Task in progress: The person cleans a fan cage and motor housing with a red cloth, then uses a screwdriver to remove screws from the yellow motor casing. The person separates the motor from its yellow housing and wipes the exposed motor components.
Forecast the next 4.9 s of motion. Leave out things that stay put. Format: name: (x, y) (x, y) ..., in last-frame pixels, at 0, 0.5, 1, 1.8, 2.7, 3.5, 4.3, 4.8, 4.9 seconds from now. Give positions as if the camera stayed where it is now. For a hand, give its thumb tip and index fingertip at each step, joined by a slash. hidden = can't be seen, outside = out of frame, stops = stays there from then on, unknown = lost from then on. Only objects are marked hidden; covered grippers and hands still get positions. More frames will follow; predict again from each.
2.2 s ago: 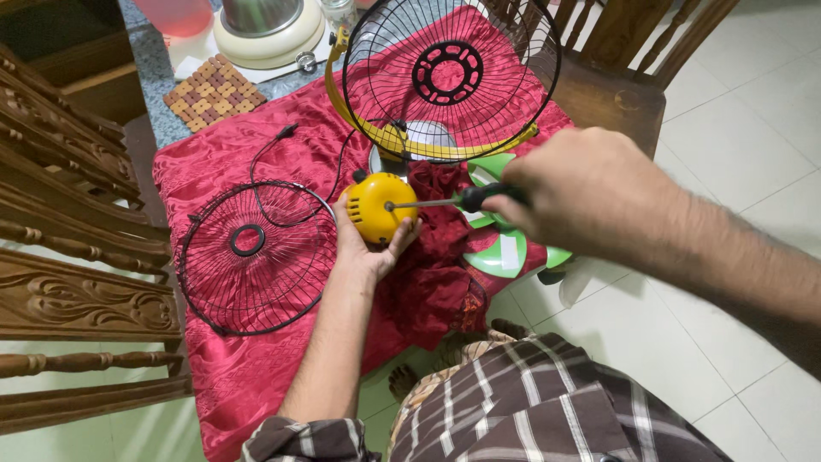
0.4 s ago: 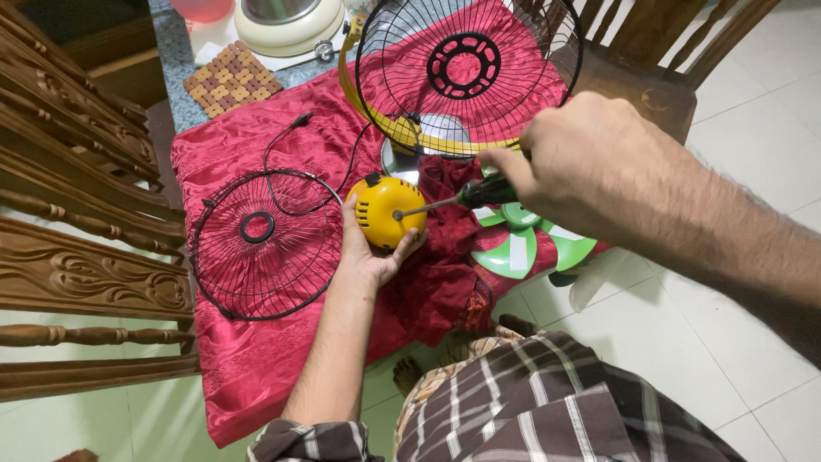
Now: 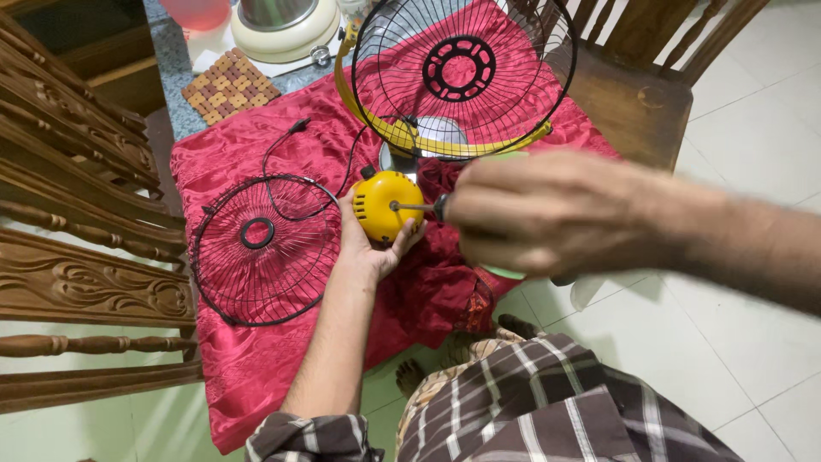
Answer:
screwdriver with dark green handle: (449, 208) (461, 190) (457, 204) (489, 177) (477, 199) (475, 175) (475, 190) (439, 209) (448, 204)
right hand: (481, 226)/(466, 222) (467, 186)/(512, 167) (509, 213)/(475, 204) (519, 186)/(550, 154) (484, 201)/(548, 194) (484, 200)/(555, 169) (484, 188)/(551, 179) (479, 209)/(480, 205) (474, 213)/(475, 188)

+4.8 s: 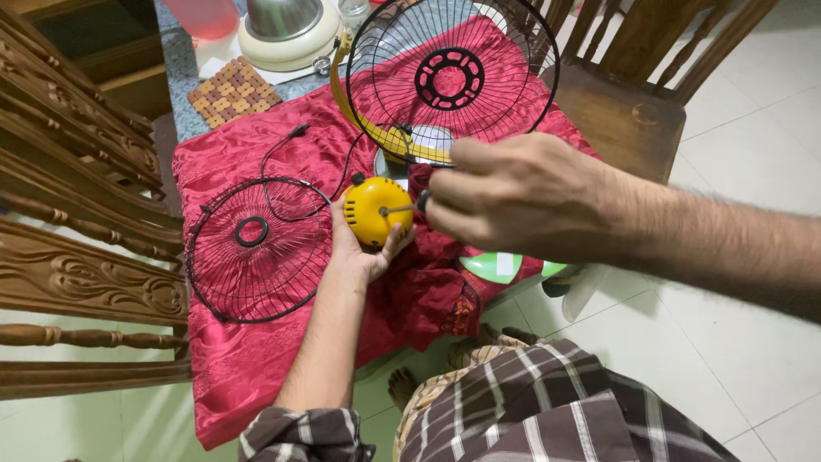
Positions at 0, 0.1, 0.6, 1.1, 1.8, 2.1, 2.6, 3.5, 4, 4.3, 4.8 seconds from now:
screwdriver with dark green handle: (427, 201) (435, 197) (456, 194) (440, 180) (426, 178) (444, 165) (474, 132) (431, 241) (425, 239) (425, 239) (424, 230)
left hand: (342, 192)/(389, 206) (341, 192)/(388, 205) (345, 190)/(391, 204) (332, 196)/(384, 203) (343, 192)/(385, 203) (344, 190)/(387, 201) (342, 192)/(389, 204) (353, 198)/(380, 211) (364, 193)/(373, 228) stops
right hand: (465, 202)/(466, 198) (460, 205)/(460, 182) (469, 215)/(534, 201) (455, 197)/(438, 138) (460, 176)/(455, 166) (443, 189)/(453, 130) (499, 120)/(508, 111) (422, 217)/(427, 210) (406, 214)/(419, 214) (410, 214)/(420, 213) (426, 221)/(437, 213)

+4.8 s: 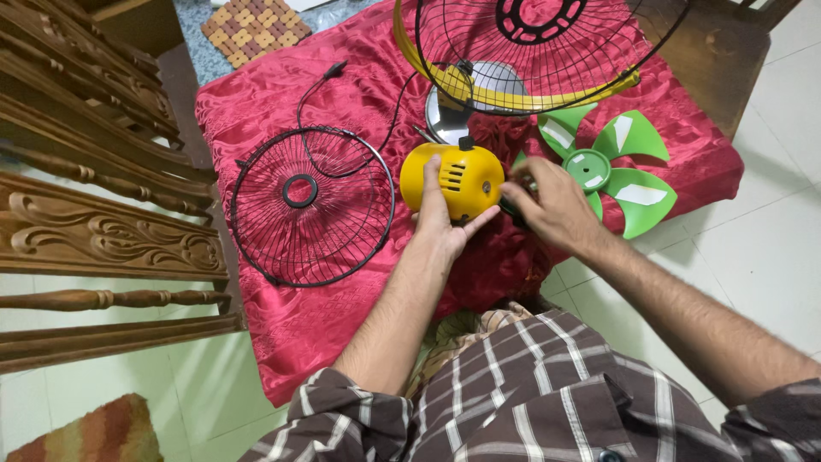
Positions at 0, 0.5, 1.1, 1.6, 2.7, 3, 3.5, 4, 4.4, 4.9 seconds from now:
yellow fan motor housing: (452, 180) (433, 171) (432, 170) (438, 175) (433, 179) (431, 178) (435, 177) (437, 178) (431, 173) (439, 176)
screwdriver with dark green handle: (511, 204) (492, 192) (588, 174) (619, 224) (603, 209) (601, 209) (604, 207) (607, 204) (587, 213) (521, 274)
left hand: (433, 159)/(435, 190) (395, 150)/(441, 161) (392, 155)/(440, 166) (401, 157)/(445, 168) (401, 157)/(443, 171) (401, 156)/(445, 172) (400, 156)/(442, 172) (404, 154)/(443, 169) (395, 154)/(442, 163) (401, 161)/(442, 170)
right hand: (509, 192)/(519, 182) (514, 218)/(530, 206) (620, 138)/(641, 142) (665, 171)/(683, 178) (661, 159)/(675, 172) (663, 160)/(672, 173) (672, 160)/(677, 176) (677, 159)/(684, 176) (648, 201)/(668, 201) (502, 235)/(510, 282)

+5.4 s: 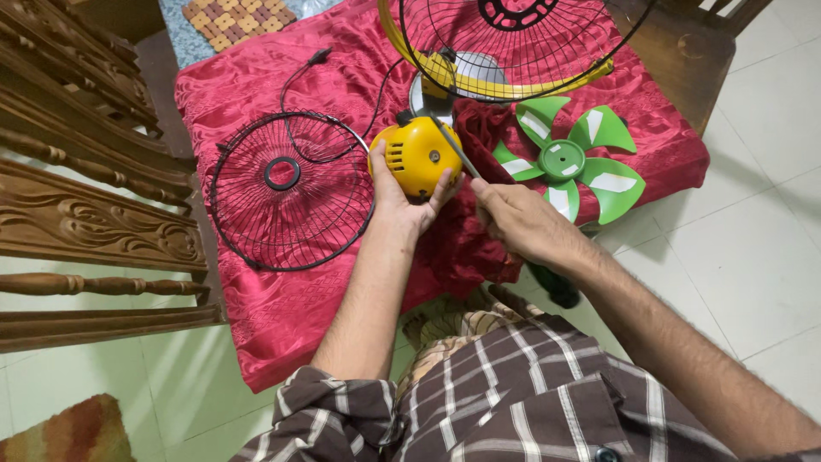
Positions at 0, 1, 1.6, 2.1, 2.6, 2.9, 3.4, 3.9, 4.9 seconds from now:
yellow fan motor housing: (417, 157) (420, 156) (424, 158) (423, 156) (429, 163) (429, 163) (426, 164) (412, 161) (396, 156)
screwdriver with dark green handle: (494, 203) (501, 208) (522, 204) (543, 186) (596, 166) (589, 154) (588, 122) (530, 155) (549, 181)
left hand: (376, 139)/(424, 148) (382, 138)/(427, 149) (388, 137)/(430, 152) (386, 141)/(435, 151) (394, 147)/(438, 156) (388, 149)/(441, 155) (384, 151)/(440, 154) (370, 148)/(431, 150) (353, 148)/(420, 154)
right hand: (478, 185)/(489, 227) (488, 202)/(513, 244) (503, 196)/(540, 230) (557, 201)/(555, 186) (548, 182)/(552, 144) (547, 164)/(568, 166) (589, 104)/(596, 105) (571, 156)/(604, 136) (590, 222)/(528, 190)

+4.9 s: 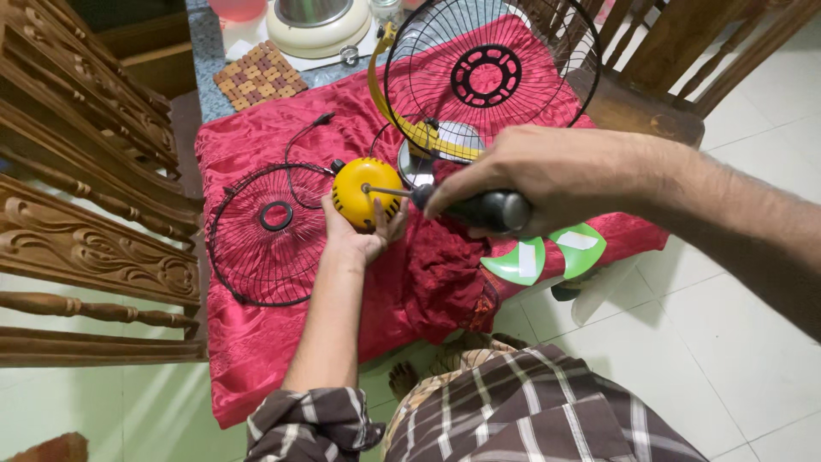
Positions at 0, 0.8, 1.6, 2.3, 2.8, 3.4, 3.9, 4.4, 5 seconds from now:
yellow fan motor housing: (367, 193) (389, 195) (386, 200) (391, 206) (397, 210) (394, 210) (395, 213) (390, 207) (391, 205)
screwdriver with dark green handle: (444, 201) (451, 152) (448, 194) (471, 173) (456, 209) (495, 176) (492, 194) (467, 183) (463, 185)
left hand: (328, 183)/(390, 193) (350, 179)/(406, 192) (350, 183)/(404, 190) (359, 185)/(401, 198) (363, 189)/(406, 200) (360, 189)/(405, 205) (362, 191)/(404, 206) (356, 186)/(401, 197) (358, 182)/(402, 198)
right hand: (478, 237)/(429, 208) (492, 143)/(454, 134) (474, 195)/(500, 192) (471, 167)/(537, 158) (489, 213)/(487, 208) (518, 186)/(536, 173) (501, 199)/(518, 166) (502, 170)/(482, 157) (504, 173)/(503, 161)

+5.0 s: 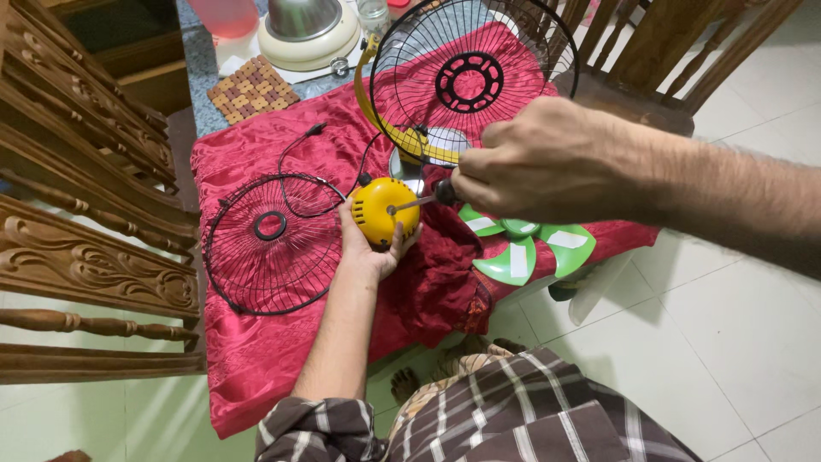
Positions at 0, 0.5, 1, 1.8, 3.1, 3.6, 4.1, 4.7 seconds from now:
screwdriver with dark green handle: (448, 191) (470, 175) (457, 166) (420, 199) (455, 201) (431, 234) hidden hidden
left hand: (350, 191)/(396, 204) (351, 189)/(393, 200) (350, 190)/(392, 201) (341, 196)/(386, 204) (359, 203)/(378, 218) (363, 201)/(380, 217) (368, 197)/(378, 220) (368, 196)/(376, 222)
right hand: (488, 177)/(486, 165) (479, 170)/(533, 157) (419, 183)/(435, 117) (472, 191)/(451, 168) (474, 232)/(482, 207) (431, 220)/(440, 200) (406, 226)/(422, 232) (411, 230)/(424, 233)

